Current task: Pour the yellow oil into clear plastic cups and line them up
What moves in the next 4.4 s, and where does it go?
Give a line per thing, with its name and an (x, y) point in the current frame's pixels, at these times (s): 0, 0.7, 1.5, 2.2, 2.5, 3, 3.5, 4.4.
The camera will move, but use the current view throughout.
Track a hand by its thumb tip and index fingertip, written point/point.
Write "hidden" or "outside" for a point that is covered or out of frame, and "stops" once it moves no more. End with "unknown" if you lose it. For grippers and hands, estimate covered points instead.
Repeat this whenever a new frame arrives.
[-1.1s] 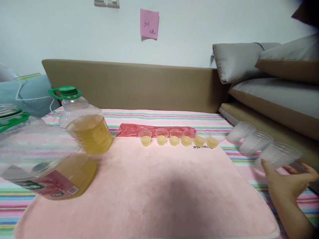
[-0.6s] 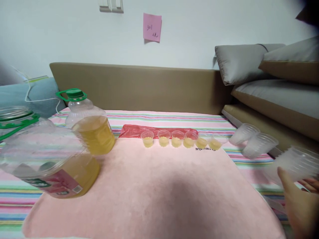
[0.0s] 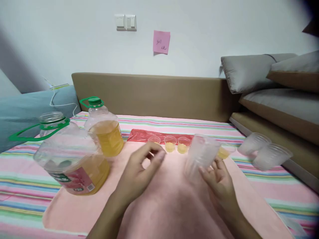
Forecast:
stack of clear plastic cups: (201, 159) (189, 177) (183, 180) (183, 181) (182, 181) stops
left hand: (164, 158)/(164, 165) (189, 195)/(169, 161) (185, 192)/(165, 159) (186, 190)/(165, 160) (187, 190)/(165, 160) (186, 193)/(164, 159) (185, 190)/(163, 159) (184, 191)/(162, 157)
right hand: (201, 167)/(208, 154) (190, 191)/(203, 171) (188, 192)/(198, 172) (188, 193)/(198, 173) stops

